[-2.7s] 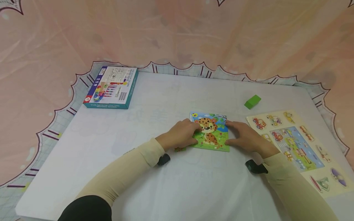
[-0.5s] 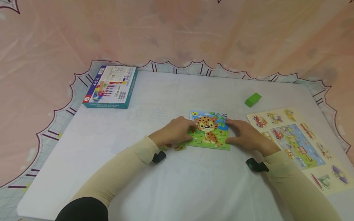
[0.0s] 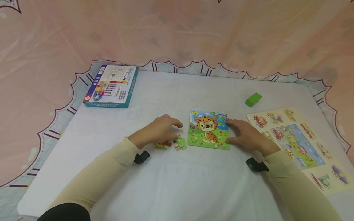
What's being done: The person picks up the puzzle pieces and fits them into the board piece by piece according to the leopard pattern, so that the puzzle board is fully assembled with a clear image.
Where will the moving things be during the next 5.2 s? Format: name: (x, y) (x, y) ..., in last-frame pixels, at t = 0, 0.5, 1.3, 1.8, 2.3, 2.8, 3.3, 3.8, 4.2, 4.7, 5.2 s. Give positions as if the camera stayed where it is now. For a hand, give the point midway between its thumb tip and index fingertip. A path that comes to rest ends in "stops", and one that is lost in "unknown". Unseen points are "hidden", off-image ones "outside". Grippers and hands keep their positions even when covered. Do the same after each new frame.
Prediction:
orange leopard body puzzle piece: (163, 145) (163, 145) (164, 144) (165, 140) (166, 139) (166, 139) (165, 137) (180, 136) (194, 136) (205, 137) (209, 138)
left hand: (177, 133) (164, 137) (158, 141) (159, 140) (159, 139) (159, 139) (159, 136) (174, 136) (187, 136) (198, 138) (202, 137)

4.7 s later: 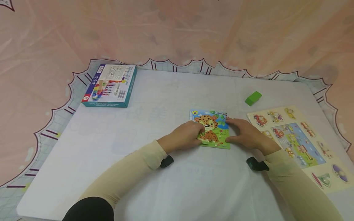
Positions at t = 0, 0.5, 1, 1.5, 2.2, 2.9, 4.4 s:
left hand: (198, 137) (202, 136) (204, 137) (204, 136) (204, 137) (203, 136) (178, 142)

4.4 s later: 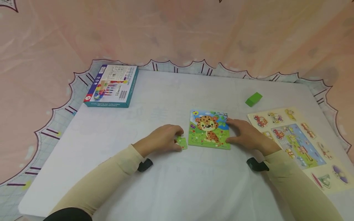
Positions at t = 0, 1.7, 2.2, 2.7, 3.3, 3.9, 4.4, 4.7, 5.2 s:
green puzzle piece with orange edge: (181, 143) (181, 142) (181, 137) (193, 135) (197, 137) (200, 135) (209, 134) (213, 134) (214, 135)
left hand: (178, 142) (173, 139) (174, 136) (185, 134) (189, 136) (193, 135) (201, 135) (204, 134) (207, 134)

